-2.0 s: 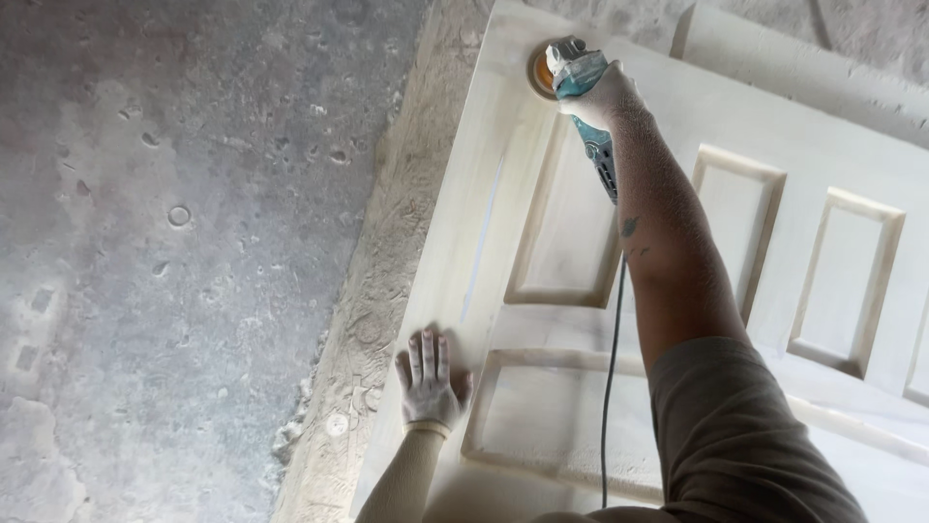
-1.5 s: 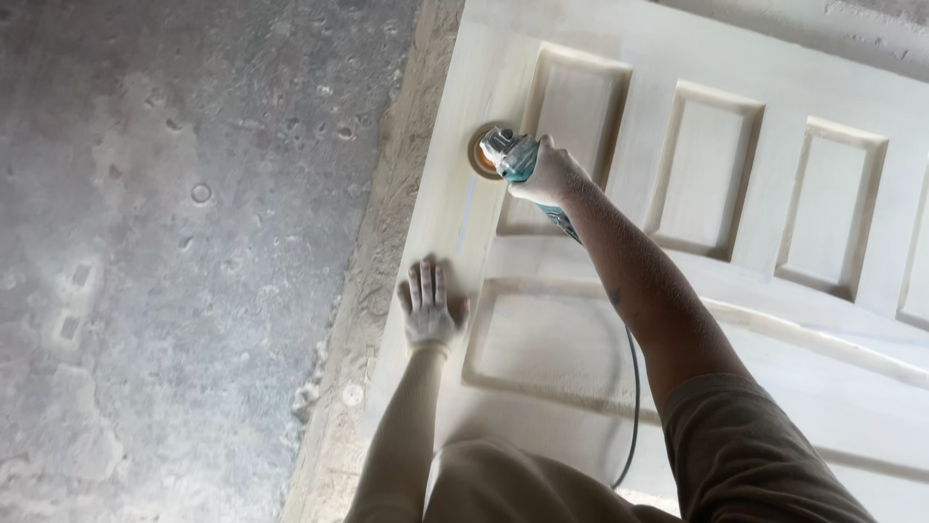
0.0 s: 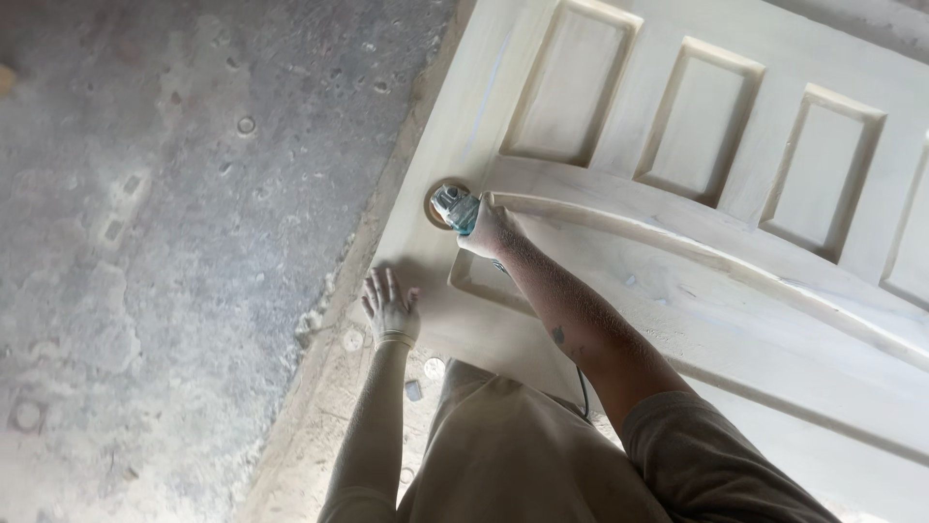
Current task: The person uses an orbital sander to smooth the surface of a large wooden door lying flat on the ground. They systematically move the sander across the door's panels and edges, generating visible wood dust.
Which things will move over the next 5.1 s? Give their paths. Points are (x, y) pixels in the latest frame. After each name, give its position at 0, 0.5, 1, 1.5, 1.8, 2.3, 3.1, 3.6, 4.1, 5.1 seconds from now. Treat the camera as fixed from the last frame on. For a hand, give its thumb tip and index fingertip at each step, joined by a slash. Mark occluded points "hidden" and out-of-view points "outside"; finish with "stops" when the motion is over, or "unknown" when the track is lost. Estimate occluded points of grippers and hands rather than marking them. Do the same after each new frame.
teal corded disc sander: (463, 214) (615, 204) (736, 228) (832, 254) (908, 287) outside (877, 274) (913, 303) outside outside
left hand: (414, 285)/(385, 265) (516, 270)/(486, 232) (627, 312)/(602, 254) (635, 297)/(596, 232) (628, 300)/(595, 237) (633, 306)/(595, 245) (690, 350)/(654, 289) (685, 333)/(646, 270) (760, 340)/(715, 280) (753, 331)/(717, 270)
right hand: (463, 239)/(486, 192) (601, 228)/(636, 210) (711, 245)/(751, 240) (811, 268)/(845, 264) (885, 297)/(925, 298) (925, 307)/outside (851, 293)/(891, 290) (886, 315)/(925, 319) outside outside

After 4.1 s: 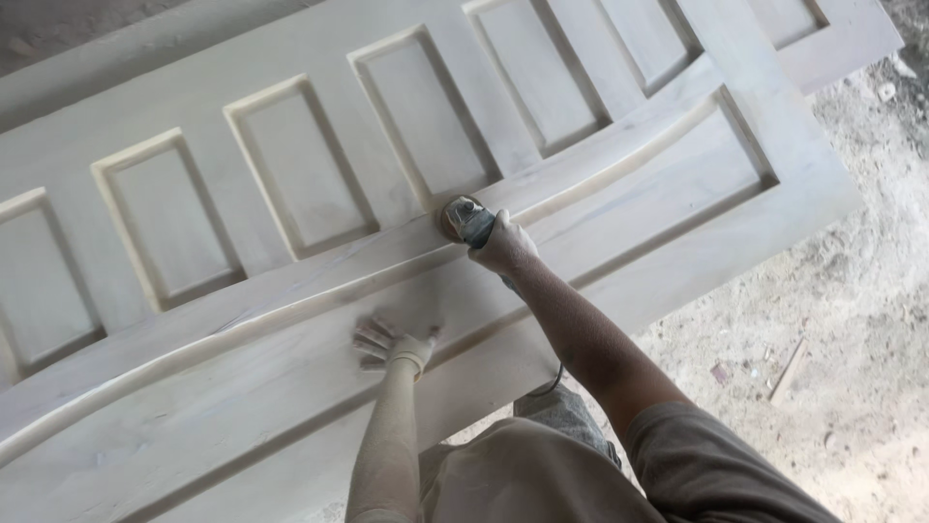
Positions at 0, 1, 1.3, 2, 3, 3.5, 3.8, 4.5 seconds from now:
teal corded disc sander: (478, 227) (516, 201) (535, 199) (699, 143) (782, 122) (786, 128) (796, 147) outside
left hand: (439, 328)/(369, 317) (433, 324)/(362, 310) (430, 317)/(374, 301) (619, 305)/(557, 270) (631, 312)/(571, 275) (641, 311)/(578, 276) (654, 311)/(588, 278) (846, 286)/(776, 274)
right hand: (473, 253)/(497, 223) (513, 226)/(535, 200) (532, 226)/(553, 199) (694, 168)/(718, 146) (764, 143)/(797, 126) (766, 149)/(802, 138) (780, 170)/(818, 149) outside

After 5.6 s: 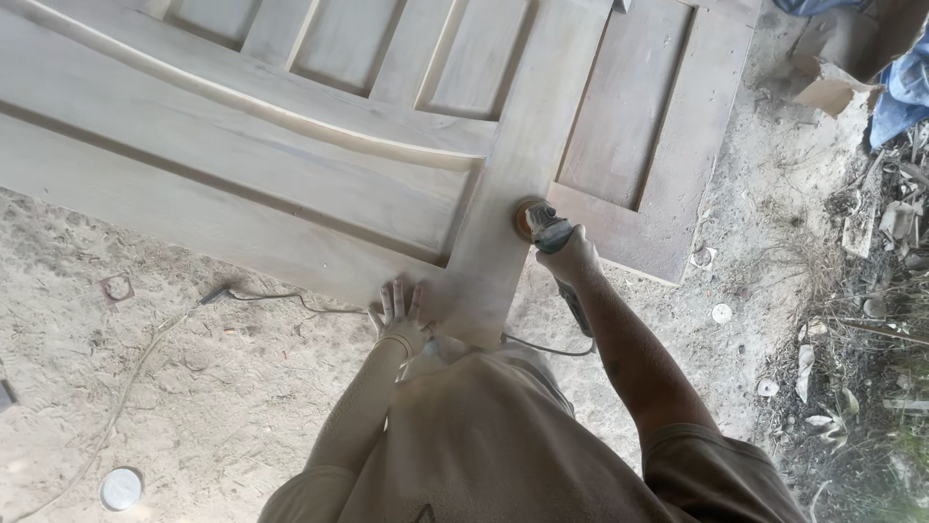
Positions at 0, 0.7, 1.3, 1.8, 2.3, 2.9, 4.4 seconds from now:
teal corded disc sander: (552, 235) (491, 222) (544, 78) outside (503, 119) (530, 167) (528, 60)
left hand: (438, 322)/(419, 286) (416, 299)/(381, 277) (472, 251)/(415, 245) (474, 256)/(421, 247) (453, 256)/(405, 244) (452, 249)/(419, 226) (464, 261)/(409, 234)
right hand: (540, 258)/(571, 239) (492, 249)/(510, 215) (539, 101)/(564, 76) (557, 27)/(588, 5) (507, 144)/(523, 115) (537, 191)/(551, 158) (532, 86)/(548, 51)

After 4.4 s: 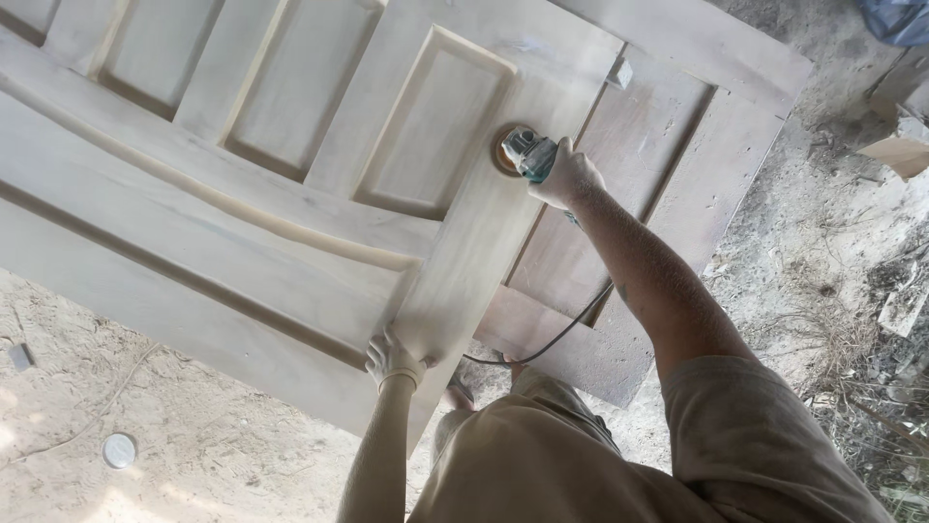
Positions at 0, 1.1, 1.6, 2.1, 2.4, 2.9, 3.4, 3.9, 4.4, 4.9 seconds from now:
teal corded disc sander: (536, 158) (471, 225) (448, 299) (449, 289) (481, 249) (462, 300) (457, 273) (491, 167) (574, 103) (518, 134)
left hand: (435, 361)/(380, 322) (437, 349)/(391, 321) (395, 356)/(340, 320) (387, 367)/(327, 318) (387, 365)/(329, 315) (374, 332)/(329, 305) (398, 336)/(336, 306) (377, 361)/(314, 325) (385, 374)/(321, 334) (394, 366)/(330, 339)
right hand: (535, 191)/(564, 148) (473, 254)/(497, 218) (451, 328)/(472, 286) (455, 321)/(474, 276) (478, 283)/(507, 244) (460, 336)/(488, 293) (461, 306)/(485, 265) (487, 201)/(520, 164) (555, 124)/(603, 106) (507, 165)/(542, 133)

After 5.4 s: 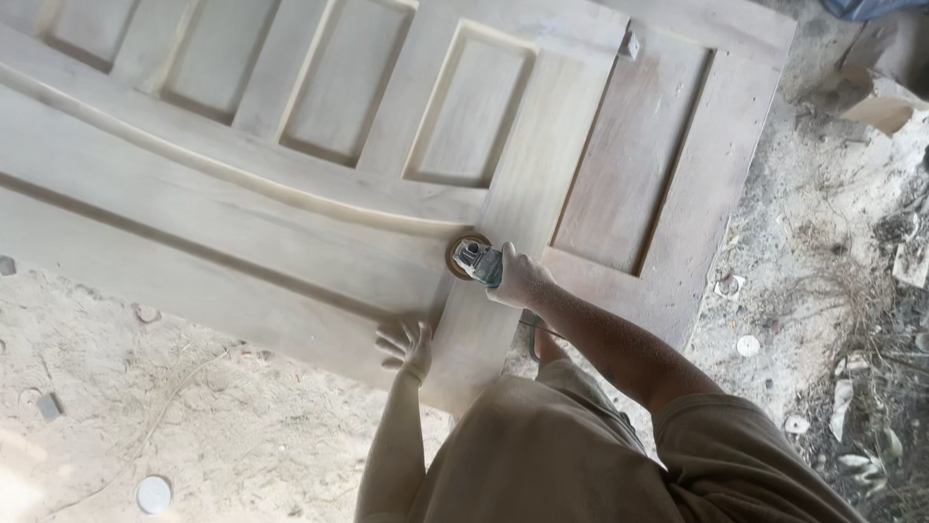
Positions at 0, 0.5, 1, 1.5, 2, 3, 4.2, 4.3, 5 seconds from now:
teal corded disc sander: (483, 264) (478, 324) (498, 215) (512, 233) (510, 312) (631, 105) (482, 357) (498, 338) (568, 161)
left hand: (425, 318)/(394, 316) (374, 358)/(372, 335) (424, 331)/(400, 320) (423, 327)/(399, 313) (432, 325)/(401, 315) (454, 360)/(409, 343) (430, 319)/(386, 312) (438, 334)/(384, 315) (412, 365)/(350, 329)
right hand: (494, 289)/(508, 255) (487, 348)/(496, 308) (494, 246)/(523, 214) (505, 261)/(536, 232) (510, 343)/(533, 309) (614, 125)/(660, 102) (495, 386)/(505, 351) (506, 368)/(520, 333) (560, 187)/(591, 168)

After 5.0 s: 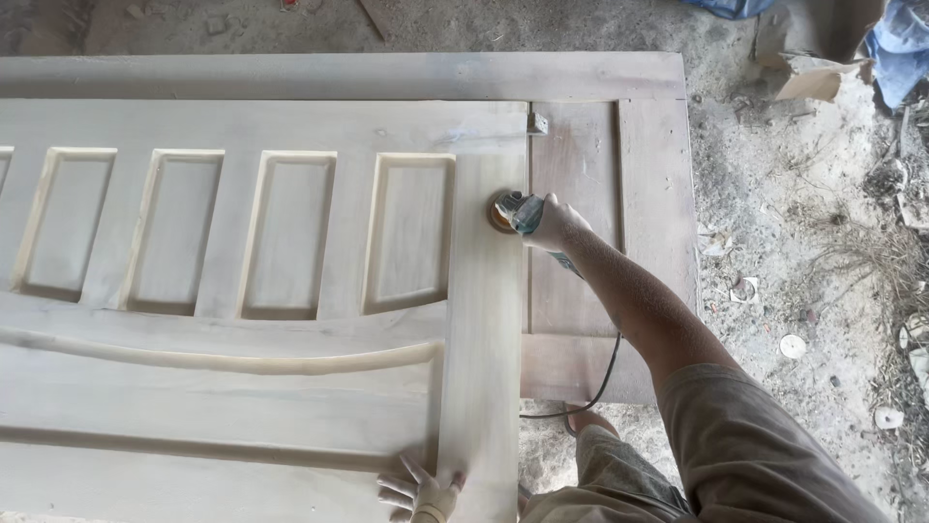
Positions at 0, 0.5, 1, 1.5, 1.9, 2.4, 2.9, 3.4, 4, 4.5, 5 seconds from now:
teal corded disc sander: (524, 215) (552, 147) (539, 221) (567, 301) (540, 358) (461, 314) (333, 354) (238, 404) (139, 385) (54, 396) outside
left hand: (464, 465)/(392, 452) (492, 434)/(438, 423) (528, 370)/(491, 369) (512, 404)/(466, 384) (497, 444)/(453, 431) outside outside outside outside outside (6, 468)/(23, 459)
right hand: (527, 243)/(550, 211) (548, 178)/(562, 145) (546, 249)/(558, 206) (572, 327)/(577, 286) (543, 386)/(548, 343) (454, 344)/(476, 293) (327, 383)/(356, 333) (231, 431)/(257, 383) (135, 411)/(159, 371) (49, 420)/(75, 384) outside

